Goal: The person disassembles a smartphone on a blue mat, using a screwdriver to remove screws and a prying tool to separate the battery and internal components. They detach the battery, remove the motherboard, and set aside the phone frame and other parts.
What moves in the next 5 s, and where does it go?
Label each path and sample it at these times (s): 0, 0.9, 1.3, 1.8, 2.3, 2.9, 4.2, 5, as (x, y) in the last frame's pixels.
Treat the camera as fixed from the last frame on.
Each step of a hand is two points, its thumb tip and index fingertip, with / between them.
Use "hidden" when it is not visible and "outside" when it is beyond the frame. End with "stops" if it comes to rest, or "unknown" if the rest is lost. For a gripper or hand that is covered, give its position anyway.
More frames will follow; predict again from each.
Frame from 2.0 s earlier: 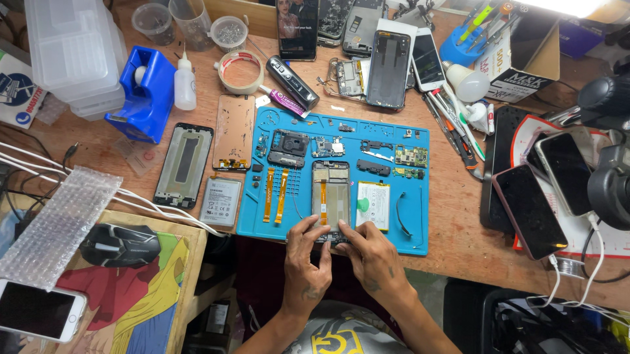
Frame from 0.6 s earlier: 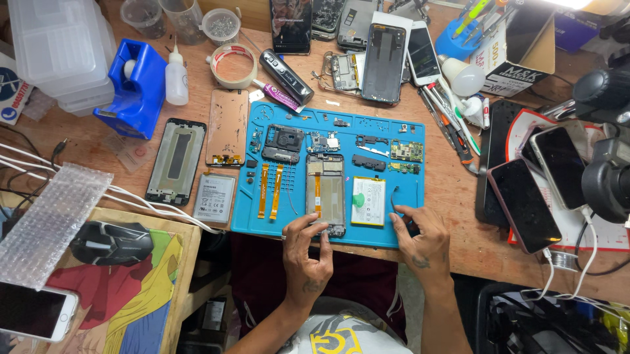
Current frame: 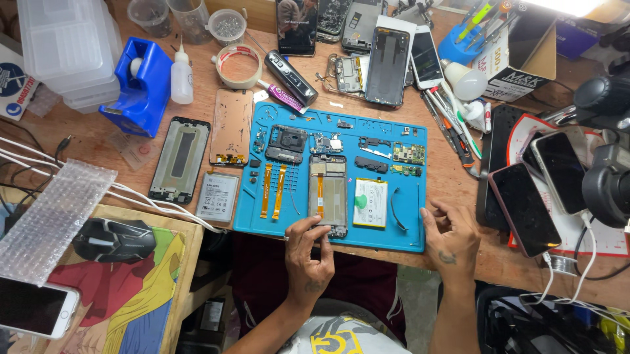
left hand: (327, 239)/(327, 230) (327, 242)/(329, 233) (325, 240)/(329, 233) (338, 211)/(344, 212) (323, 226)/(329, 222) (312, 221)/(317, 217) (316, 220)/(319, 215) (300, 198)/(307, 192)
right hand: (423, 212)/(434, 200) (456, 187)/(461, 179) (469, 130)/(472, 121) (454, 132)/(459, 121) (446, 134)/(452, 124) (441, 132)/(447, 123) (440, 134)/(447, 130) (442, 139)/(447, 136)

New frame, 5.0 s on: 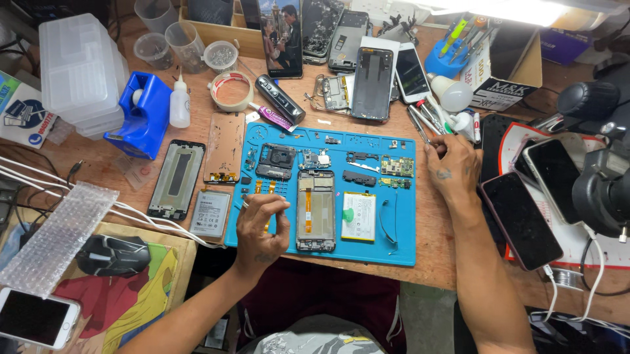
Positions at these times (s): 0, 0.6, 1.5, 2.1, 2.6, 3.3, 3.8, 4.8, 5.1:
black phone back cover with white backing: (374, 83) (374, 83) (376, 73) (377, 69) (373, 63) (359, 33) (356, 31) (349, 39) (349, 39)
left hand: (281, 210)/(285, 205) (372, 150)/(360, 115) (391, 106)/(362, 70) (376, 103)/(352, 62) (378, 94)/(350, 61) (365, 62)/(344, 32) (371, 54)/(344, 38) (299, 107)/(298, 95) (279, 214)/(276, 206)

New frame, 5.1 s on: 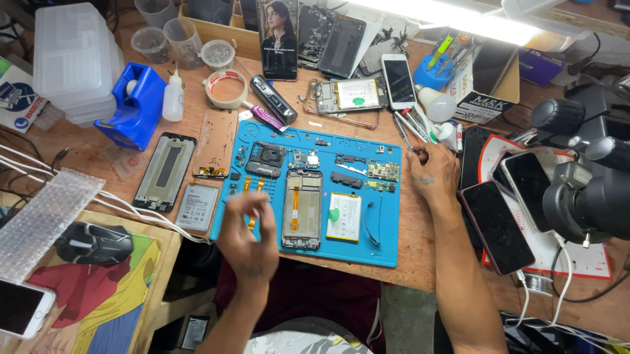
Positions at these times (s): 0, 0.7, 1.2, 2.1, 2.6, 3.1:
left hand: (267, 206)/(264, 198) (286, 266)/(284, 255) (286, 263)/(286, 256) (279, 233)/(279, 228) stops
right hand: (409, 154)/(416, 151) (407, 156)/(416, 149) (410, 157)/(418, 149) (412, 164)/(421, 151) (412, 156)/(422, 144) (399, 141)/(407, 125)

